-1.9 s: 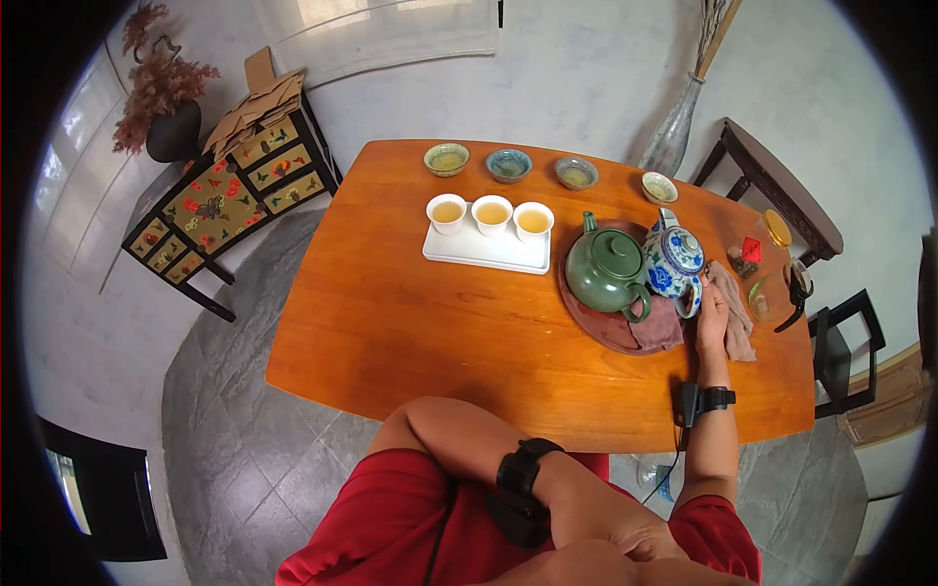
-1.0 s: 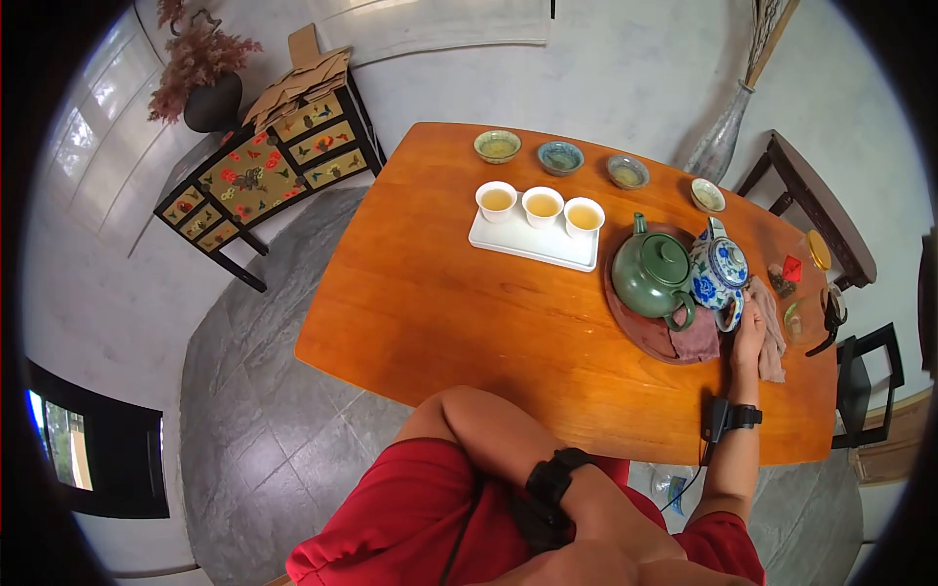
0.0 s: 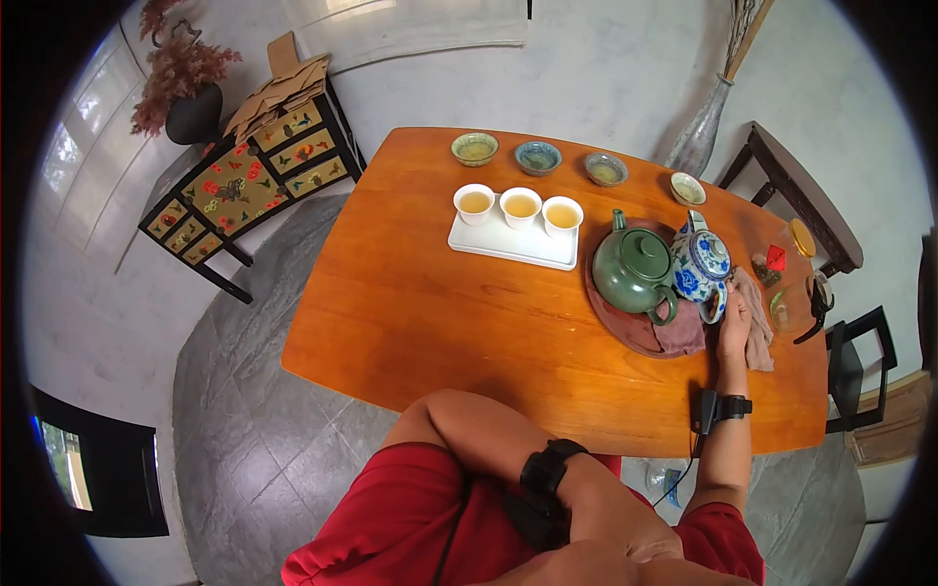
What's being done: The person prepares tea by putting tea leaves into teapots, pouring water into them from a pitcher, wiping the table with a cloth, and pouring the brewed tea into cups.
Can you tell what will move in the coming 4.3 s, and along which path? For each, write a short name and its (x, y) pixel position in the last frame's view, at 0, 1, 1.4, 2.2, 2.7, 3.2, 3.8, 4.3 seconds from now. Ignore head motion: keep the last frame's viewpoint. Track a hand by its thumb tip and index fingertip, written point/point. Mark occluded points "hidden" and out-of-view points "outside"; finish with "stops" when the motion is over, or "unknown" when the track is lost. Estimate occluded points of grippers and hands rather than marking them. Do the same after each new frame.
left hand: outside outside outside outside outside outside (669, 582)/(656, 565) (737, 488)/(723, 491)

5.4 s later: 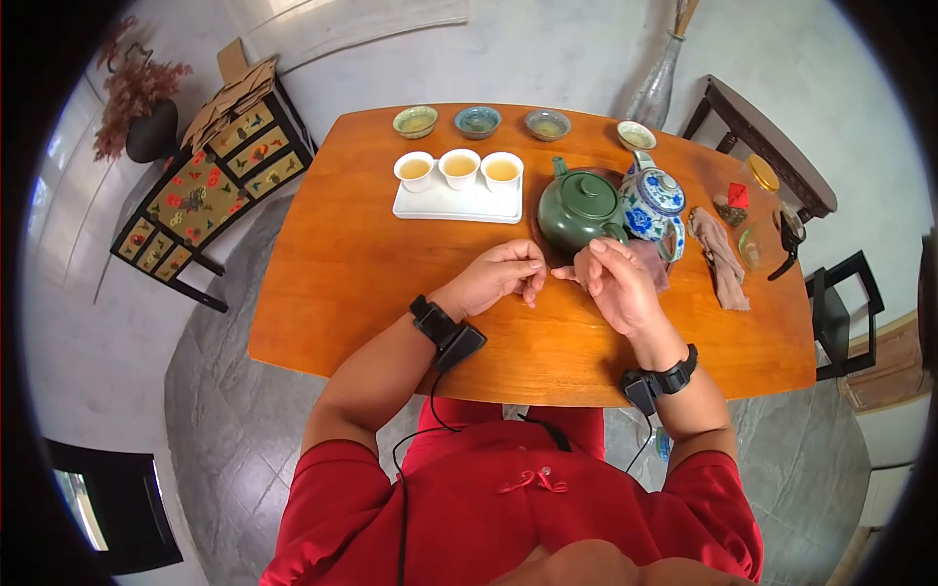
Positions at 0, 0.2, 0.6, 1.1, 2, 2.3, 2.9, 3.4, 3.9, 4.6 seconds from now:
left hand: (537, 261)/(538, 272) (545, 271)/(543, 283) (550, 273)/(546, 288) (548, 275)/(547, 289) (549, 275)/(544, 287) (549, 276)/(543, 289) (548, 275)/(550, 288) (548, 277)/(549, 290) (550, 273)/(548, 290) (552, 280)/(550, 295)
right hand: (596, 240)/(600, 277) (604, 246)/(605, 280) (608, 242)/(609, 279) (609, 244)/(608, 281) (602, 249)/(600, 283) (602, 246)/(600, 280) (601, 253)/(598, 286) (597, 261)/(591, 294) (605, 238)/(606, 272) (603, 241)/(607, 276)

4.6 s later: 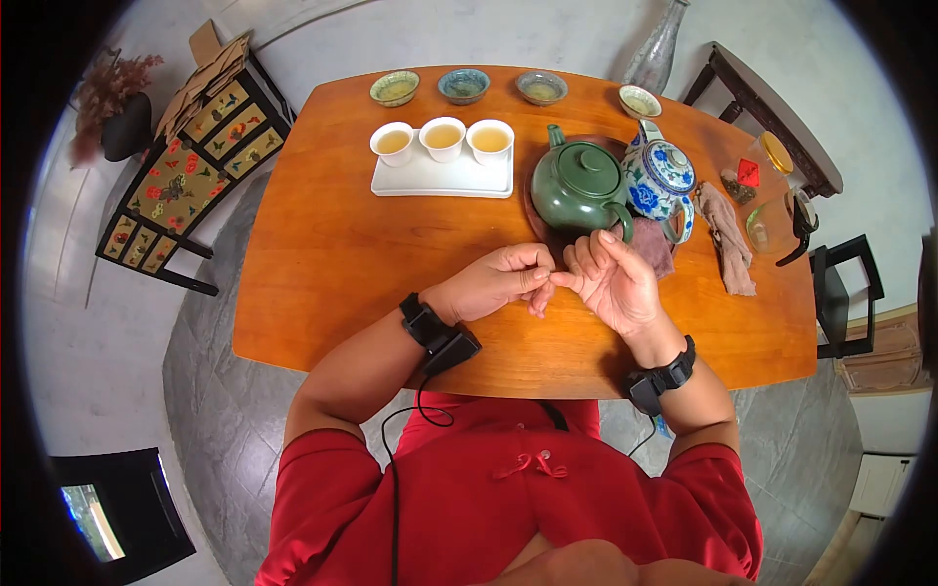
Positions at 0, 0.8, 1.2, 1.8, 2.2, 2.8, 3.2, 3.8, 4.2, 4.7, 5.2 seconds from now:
left hand: (548, 269)/(545, 285) (546, 268)/(542, 286) (544, 269)/(543, 288) (547, 266)/(542, 286) (548, 266)/(550, 283) (548, 277)/(542, 293) (537, 247)/(541, 270) (522, 243)/(533, 257) (529, 254)/(529, 237) (533, 248)/(527, 234) (534, 245)/(526, 233)
right hand: (607, 227)/(610, 267) (609, 232)/(608, 270) (604, 245)/(598, 283) (603, 246)/(597, 283) (613, 231)/(607, 266) (608, 230)/(606, 267) (607, 231)/(603, 268) (607, 230)/(600, 264) (606, 230)/(604, 267) (603, 244)/(590, 280) (592, 254)/(580, 282)

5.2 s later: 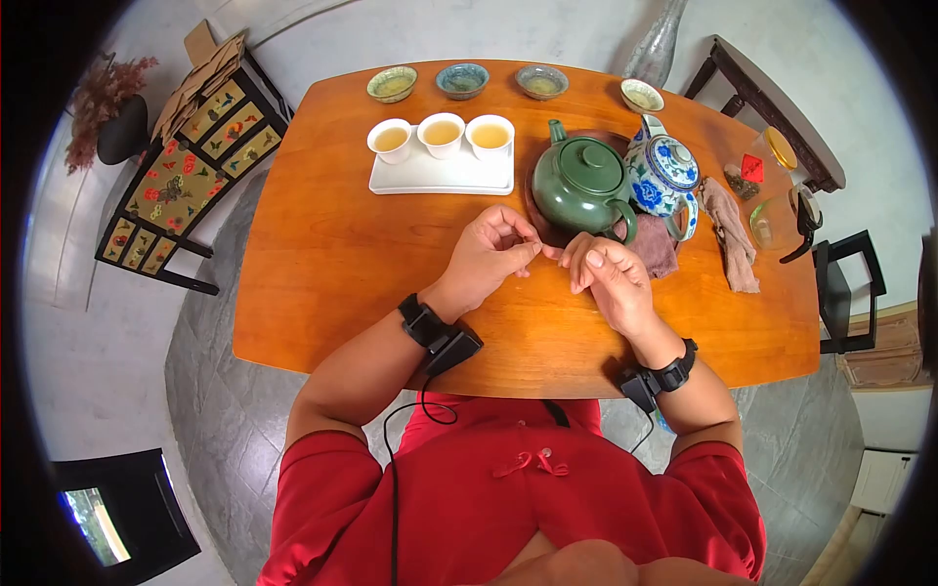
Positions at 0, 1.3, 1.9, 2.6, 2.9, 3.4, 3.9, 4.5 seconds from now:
left hand: (535, 244)/(528, 232) (532, 233)/(545, 235) stops

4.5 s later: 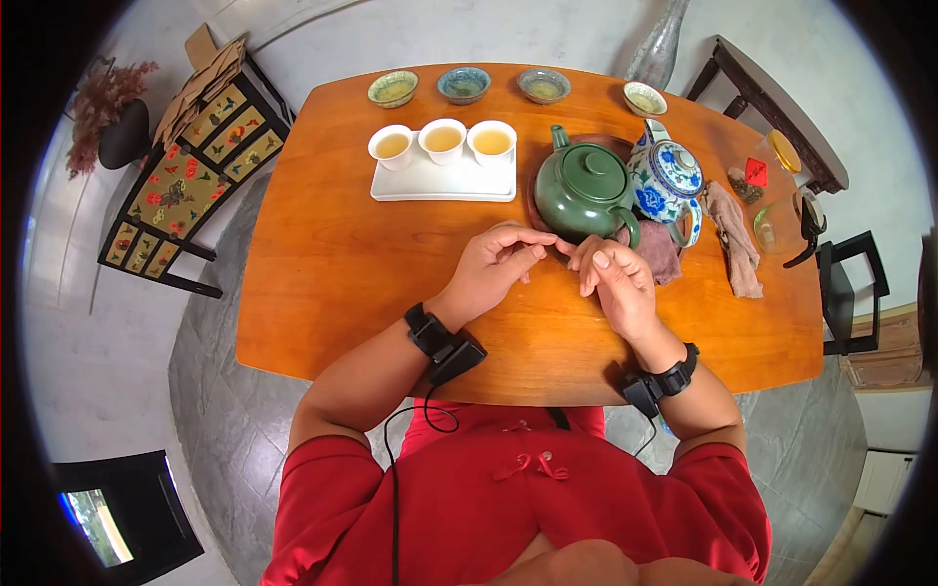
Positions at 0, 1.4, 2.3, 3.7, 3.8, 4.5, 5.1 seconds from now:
left hand: (539, 251)/(554, 242) (536, 244)/(546, 244) (537, 253)/(542, 251) (541, 262)/(521, 271) (548, 271)/(530, 269) (571, 334)/(596, 281) (565, 339)/(594, 312)
right hand: (602, 253)/(591, 285) (610, 256)/(600, 287) (580, 278)/(580, 306) (556, 299)/(536, 263) (554, 301)/(536, 263) (553, 310)/(539, 259) (547, 313)/(517, 270)

